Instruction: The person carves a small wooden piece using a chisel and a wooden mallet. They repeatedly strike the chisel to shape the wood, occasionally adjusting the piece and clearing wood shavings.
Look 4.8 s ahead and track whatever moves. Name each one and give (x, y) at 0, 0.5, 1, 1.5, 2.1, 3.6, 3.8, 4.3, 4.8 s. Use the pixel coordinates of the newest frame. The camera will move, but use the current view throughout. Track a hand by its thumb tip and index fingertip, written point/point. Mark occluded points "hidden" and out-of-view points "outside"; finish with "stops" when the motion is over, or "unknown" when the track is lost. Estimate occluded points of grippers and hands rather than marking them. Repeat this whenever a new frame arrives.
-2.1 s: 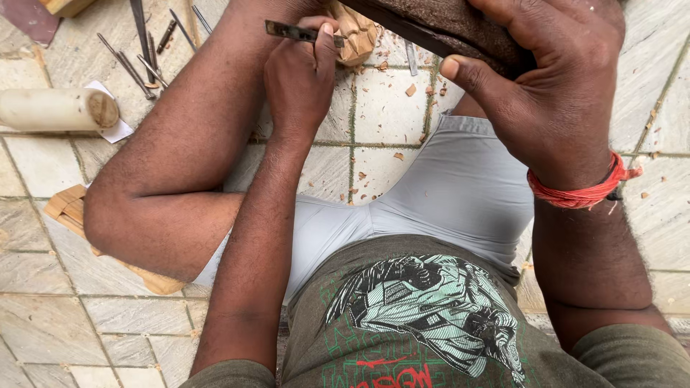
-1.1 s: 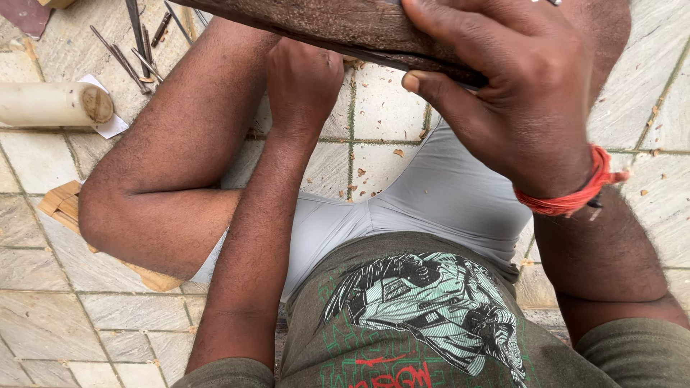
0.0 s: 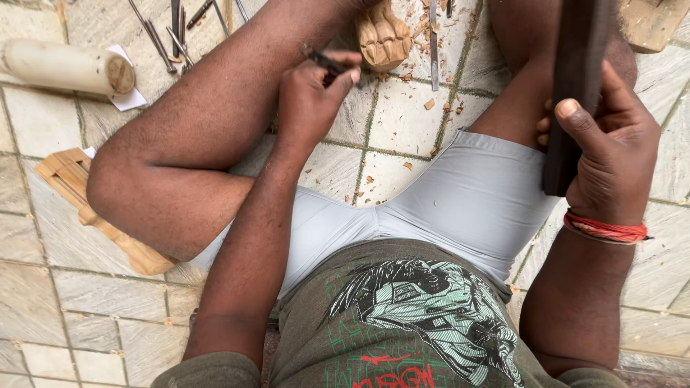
dark wooden mallet block: (580, 70) (601, 65) (598, 70) (472, 69) (517, 77) (444, 66) (440, 61) (600, 74) (589, 72)
flat steel chisel: (329, 65) (362, 29) (398, 34) (399, 32) (399, 31) hidden hidden (364, 41) (363, 24)
left hand: (352, 70)/(354, 61) (368, 38)/(369, 21) (398, 7)/(402, 24) unknown
right hand: (563, 104)/(583, 63) (565, 99)/(575, 78) (576, 104)/(595, 66) (472, 136)/(527, 98) (479, 138)/(552, 91) (457, 126)/(495, 90) (464, 128)/(502, 86) (564, 108)/(628, 52) (558, 101)/(619, 42)

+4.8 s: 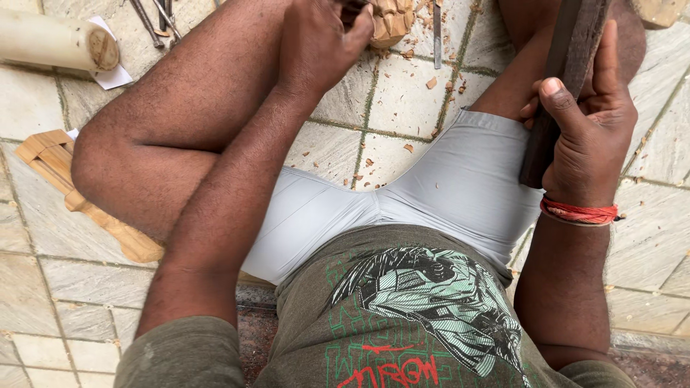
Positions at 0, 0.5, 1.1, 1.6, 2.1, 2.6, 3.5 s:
dark wooden mallet block: (571, 59) (573, 63) (605, 32) (624, 8) (644, 6) (631, 14) (601, 29)
flat steel chisel: (351, 11) (371, 78) (387, 119) (406, 112) stops
left hand: (364, 14)/(354, 5) (378, 61)/(372, 65) (402, 114)/(395, 117) outside outside (490, 59)/(472, 60) outside
right hand: (542, 88)/(599, 31) (545, 83)/(602, 29) (566, 85)/(626, 26) (577, 89)/(628, 35) (587, 81)/(648, 27) (577, 89)/(637, 37) (560, 79)/(621, 31)

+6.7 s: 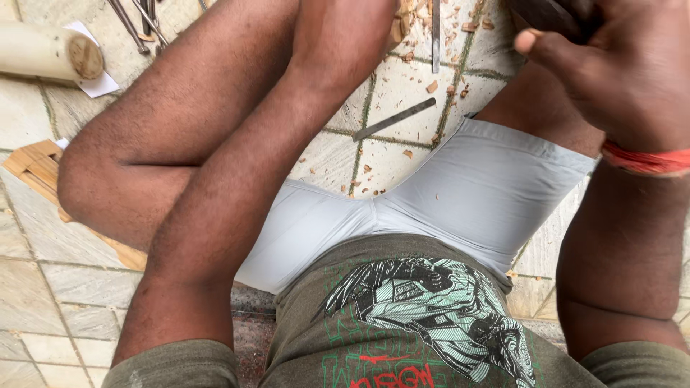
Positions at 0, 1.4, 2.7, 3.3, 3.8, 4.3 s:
dark wooden mallet block: (555, 15) hidden outside outside (467, 14) (619, 44)
narrow dark steel chisel: hidden (329, 26) (333, 30) (336, 35) (348, 41) (351, 109)
left hand: (371, 2)/(378, 2) (325, 9)/(328, 25) (335, 13)/(333, 24) (337, 25)/(331, 24) (353, 61)/(345, 46) (339, 131)/(333, 125)
right hand: (540, 42)/(567, 39) (394, 18)/(423, 13) (398, 7)/(410, 3) (408, 10)/(397, 8) (449, 66)/outside (586, 102)/(630, 40)

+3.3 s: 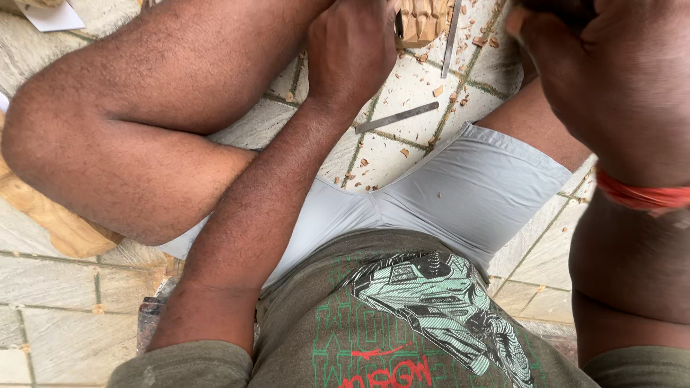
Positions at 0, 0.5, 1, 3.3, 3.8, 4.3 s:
dark wooden mallet block: (561, 11) (590, 37) (640, 89) hidden hidden (562, 22)
flat steel chisel: (398, 116) (398, 116) (398, 116) (396, 23) (401, 28) (402, 26)
narrow dark steel chisel: (398, 24) (422, 34) (373, 104) (373, 104) (373, 104) hidden
left hand: (383, 13)/(376, 10) (397, 55)/(395, 37) (345, 125)/(341, 117) (385, 7)/(378, 14) (394, 10)/(383, 12) (405, 16)/(388, 1)
right hand: (530, 19)/(522, 14) (547, 82)/(608, 7) (609, 132)/(642, 87) unknown

